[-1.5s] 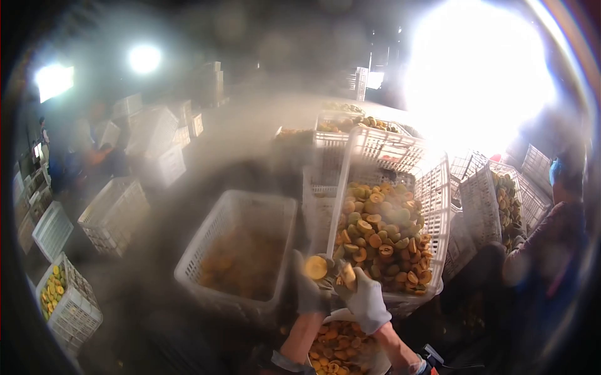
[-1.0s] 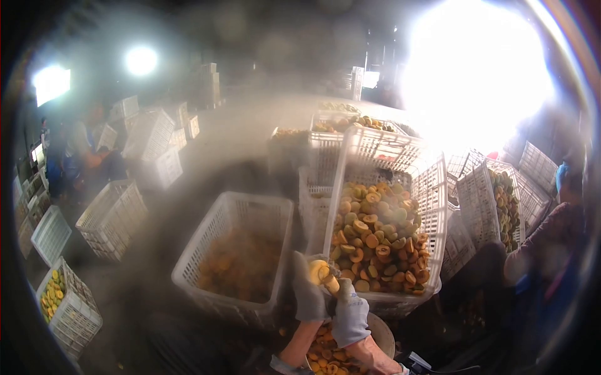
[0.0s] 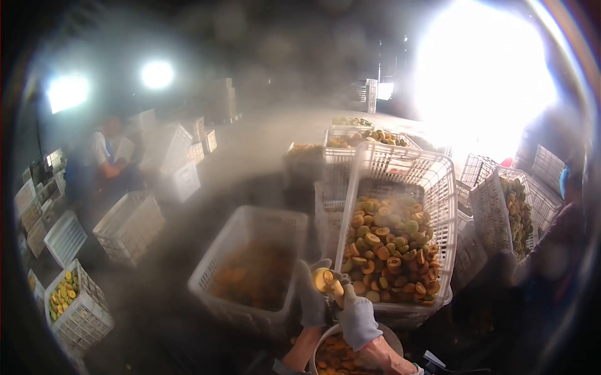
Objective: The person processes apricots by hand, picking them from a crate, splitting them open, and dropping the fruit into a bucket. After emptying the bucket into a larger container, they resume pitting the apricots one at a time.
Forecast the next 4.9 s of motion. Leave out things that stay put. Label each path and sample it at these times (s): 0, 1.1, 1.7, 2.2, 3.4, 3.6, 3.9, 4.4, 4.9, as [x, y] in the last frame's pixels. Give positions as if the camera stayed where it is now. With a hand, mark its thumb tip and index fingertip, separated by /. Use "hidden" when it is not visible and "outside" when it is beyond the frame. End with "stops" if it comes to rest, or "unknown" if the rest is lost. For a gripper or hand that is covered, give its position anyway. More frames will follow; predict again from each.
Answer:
apricot half: hidden hidden hidden hidden [361, 250] [353, 243] [363, 244] [373, 256] [334, 262]
left hand: [303, 268]/[328, 263] [331, 253]/[334, 250] [343, 255]/[349, 266] [338, 262]/[340, 267] [303, 260]/[303, 254] [317, 267]/[318, 264] [320, 275]/[326, 274] [222, 208]/[191, 198] [315, 265]/[324, 266]
right hand: [337, 307]/[343, 291] [334, 298]/[325, 300] [340, 286]/[335, 283] [330, 292]/[321, 304] [361, 259]/[363, 250] [355, 251]/[358, 244] [360, 252]/[361, 251] [365, 262]/[368, 260] [337, 269]/[335, 273]

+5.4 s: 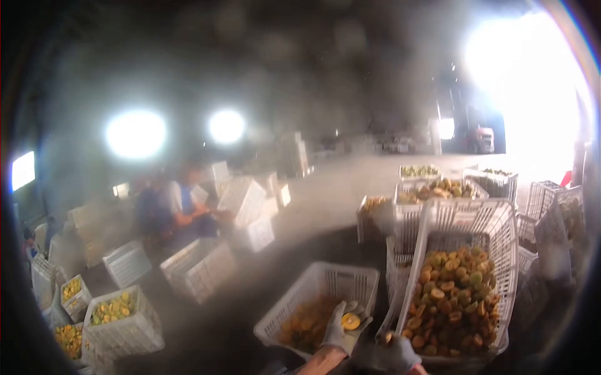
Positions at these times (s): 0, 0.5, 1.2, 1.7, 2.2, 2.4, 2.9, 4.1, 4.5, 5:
small pitting knife: [387, 337] [373, 339] [371, 343] [368, 349] [363, 355] hidden hidden hidden hidden [343, 343]
apricot half: [350, 322] [358, 323] [367, 333] [365, 339] [361, 344] hidden hidden hidden hidden hidden
left hand: [343, 306]/[356, 307] [349, 302]/[363, 304] [362, 312]/[374, 318] [363, 318]/[371, 325] [363, 323]/[372, 330] [362, 327]/[372, 335] [365, 331]/[370, 344] [362, 322]/[367, 323] [367, 331]/[377, 334] [314, 301]/[325, 303]
right hand: [378, 345]/[379, 337] [368, 349]/[376, 336] [368, 349]/[374, 336] [364, 348]/[358, 345] [347, 355]/[349, 349] [357, 358]/[352, 366] [351, 360]/[344, 362] [423, 303]/[422, 303] [401, 319]/[402, 317] [340, 348]/[344, 337]

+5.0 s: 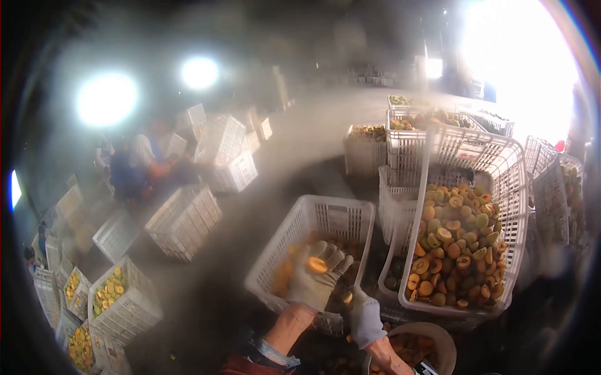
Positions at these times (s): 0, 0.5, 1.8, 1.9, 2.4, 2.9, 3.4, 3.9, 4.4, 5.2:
small pitting knife: [347, 297] [335, 282] [369, 306] [368, 309] [363, 325] [360, 333] [367, 319] [375, 303] [382, 286] [365, 302]
apricot half: [317, 265] [324, 276] [368, 290] [365, 295] [364, 307] [363, 319] hidden hidden hidden hidden
left hand: [309, 247]/[323, 249] [319, 251]/[339, 254] [366, 271]/[371, 266] [363, 266]/[370, 271] [362, 273]/[371, 298] [375, 278]/[374, 295] [332, 259]/[332, 254] [368, 274]/[373, 277] [344, 259]/[357, 261] [355, 254]/[372, 262]
right hand: [345, 303]/[348, 290] [337, 297]/[337, 283] [352, 312]/[352, 302] [352, 312]/[353, 300] [353, 326]/[350, 312] [360, 352]/[352, 341] [420, 287]/[425, 280] [429, 267]/[431, 259] [376, 294]/[380, 285] [357, 308]/[360, 303]

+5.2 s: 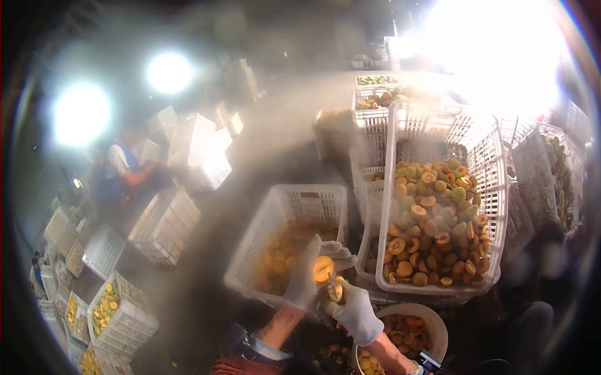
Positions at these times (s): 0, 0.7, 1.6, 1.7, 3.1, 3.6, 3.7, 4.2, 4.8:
small pitting knife: [335, 290] [335, 293] [355, 298] [351, 310] hidden [389, 277] [405, 259] [364, 281] hidden
apricot half: [323, 269] [328, 278] [347, 288] [346, 297] hidden hidden hidden hidden hidden
apricot half: hidden hidden hidden hidden hidden [373, 291] [364, 274] [355, 269] [363, 272]
left hand: [316, 242]/[336, 248] [321, 251]/[341, 274] [343, 255]/[356, 261] [345, 263]/[353, 275] [362, 275]/[367, 276] [385, 287]/[386, 268] [376, 273]/[374, 258] [341, 245]/[363, 255] [353, 255]/[368, 258]
right hand: [327, 297]/[330, 291] [330, 303]/[333, 298] [339, 313]/[336, 303] [341, 322]/[335, 312] [413, 269]/[414, 267] [380, 291]/[381, 269] [392, 273]/[397, 253] [360, 291]/[369, 279] [370, 293]/[376, 277]

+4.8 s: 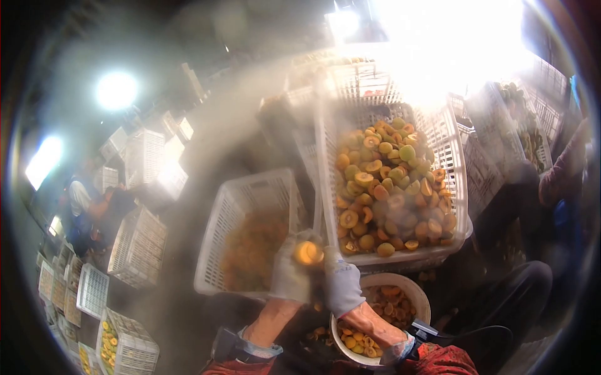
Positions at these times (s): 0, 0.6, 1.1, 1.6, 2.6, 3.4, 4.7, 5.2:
small pitting knife: hidden hidden hidden [301, 272] hidden [291, 284] hidden hidden
apricot half: [307, 253] [303, 262] [300, 267] [288, 264] [282, 275] hidden [273, 248] hidden
left hand: [291, 237]/[309, 238] [293, 242]/[310, 251] [312, 264]/[303, 242] [276, 241]/[292, 249] [269, 237]/[286, 259] [273, 236]/[286, 263] [273, 236]/[270, 230] [313, 249]/[311, 242]
right hand: [326, 272]/[327, 255] [315, 285]/[317, 271] [318, 277]/[317, 263] [288, 280]/[294, 271] [289, 287]/[294, 281] [284, 296]/[279, 292] [371, 314]/[369, 305] [373, 242]/[370, 236]

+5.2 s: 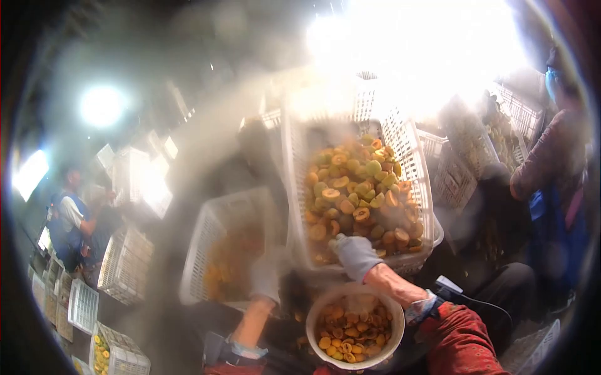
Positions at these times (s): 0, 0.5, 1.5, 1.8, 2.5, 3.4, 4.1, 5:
small pitting knife: hidden [331, 232] [286, 268] [279, 275] hidden hidden hidden hidden
apricot half: hidden [317, 250] [274, 265] [267, 271] [271, 287] hidden [284, 284] hidden
left hand: [284, 261]/[283, 254] [287, 258]/[299, 253] [256, 245]/[281, 249] [249, 248]/[279, 257] [255, 257]/[273, 277] [263, 261]/[272, 277] [276, 261]/[278, 272] [273, 249]/[280, 248]
right hand: [338, 253]/[336, 247] [319, 244]/[321, 239] [288, 278]/[291, 267] [283, 287]/[284, 275] [280, 298]/[275, 281] [281, 287]/[273, 293] [332, 317]/[324, 315] [337, 186]/[337, 188]

